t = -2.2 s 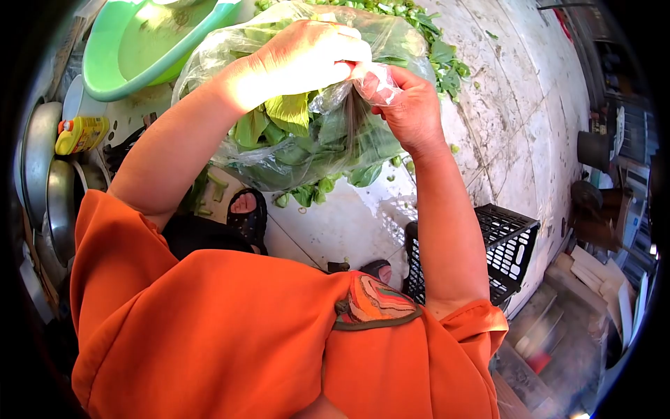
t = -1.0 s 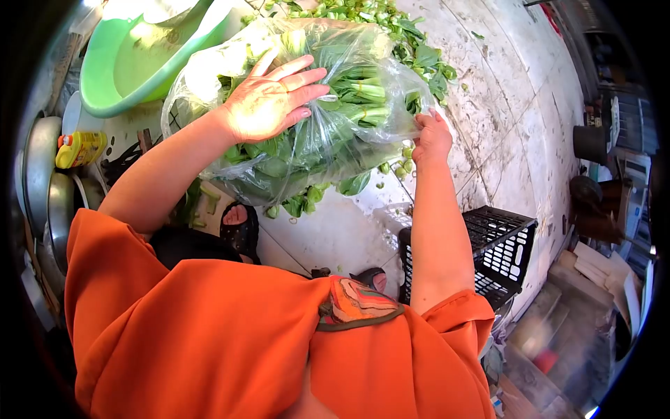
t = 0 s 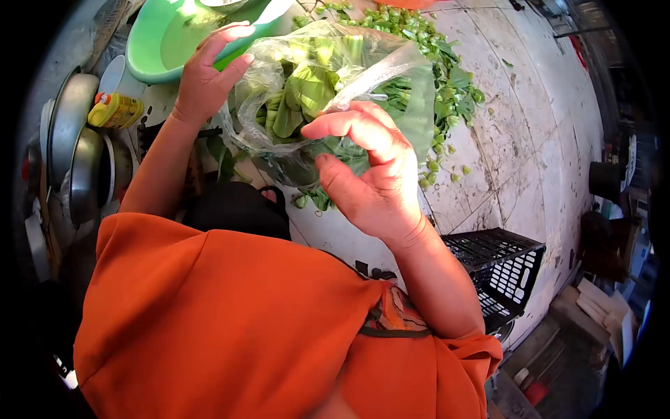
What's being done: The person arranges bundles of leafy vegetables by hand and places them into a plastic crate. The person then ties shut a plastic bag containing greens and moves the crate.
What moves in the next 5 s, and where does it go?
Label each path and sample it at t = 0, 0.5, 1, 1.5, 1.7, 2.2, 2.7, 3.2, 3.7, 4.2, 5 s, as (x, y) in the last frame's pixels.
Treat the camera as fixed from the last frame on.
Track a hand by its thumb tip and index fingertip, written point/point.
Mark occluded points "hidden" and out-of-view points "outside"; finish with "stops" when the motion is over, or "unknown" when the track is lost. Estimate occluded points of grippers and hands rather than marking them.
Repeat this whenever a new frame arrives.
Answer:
clear plastic bag of leafy greens: (327, 107) (316, 98) (313, 135) (323, 114) (320, 105) (315, 102) (314, 97) (324, 99) (317, 92) (323, 92) (325, 102)
left hand: (246, 65)/(245, 33) (226, 106)/(229, 105) (402, 71)/(401, 66) (344, 113)/(372, 27) (377, 140)/(389, 88) (386, 110)/(404, 87) (398, 90)/(399, 94) (374, 59)/(385, 73) (380, 110)/(380, 105) (349, 105)/(354, 97) (417, 22)/(429, 24)
right hand: (331, 157)/(317, 137) (337, 151)/(325, 131) (382, 131)/(392, 76) (415, 120)/(411, 100) (404, 113)/(406, 88) (365, 103)/(339, 80) (380, 93)/(390, 42) (375, 107)/(377, 99) (408, 67)/(404, 58) (416, 62)/(416, 66) (446, 26)/(443, 35)

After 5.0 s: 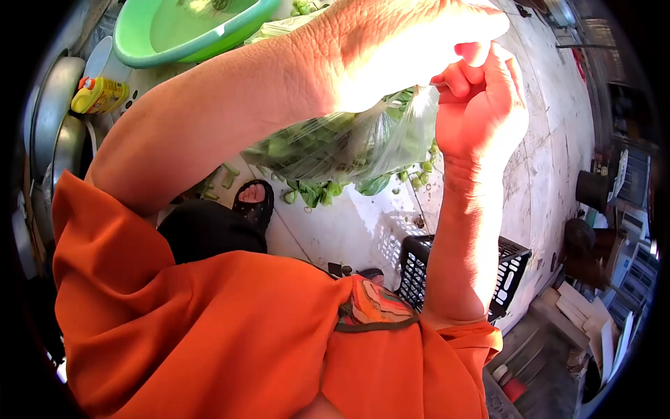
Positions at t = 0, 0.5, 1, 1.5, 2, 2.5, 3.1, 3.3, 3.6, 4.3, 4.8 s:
left hand: (466, 38)/(474, 41) (381, 80)/(401, 58) (338, 56)/(359, 52) (389, 117)/(395, 107) (389, 99)/(384, 105) (384, 105)/(389, 103) (381, 96)/(387, 88) (355, 109)/(367, 96) (343, 112)/(357, 103) (248, 213)/(252, 182) (259, 226)/(267, 204)
right hand: (486, 44)/(481, 53) (464, 61)/(465, 71) (434, 81)/(434, 82) (425, 89)/(409, 92) (420, 120)/(402, 120) (422, 109)/(428, 106) (395, 100)/(392, 96) (396, 100)/(402, 98) (402, 109)/(406, 110) (432, 301)/(436, 298) (437, 296)/(438, 291)

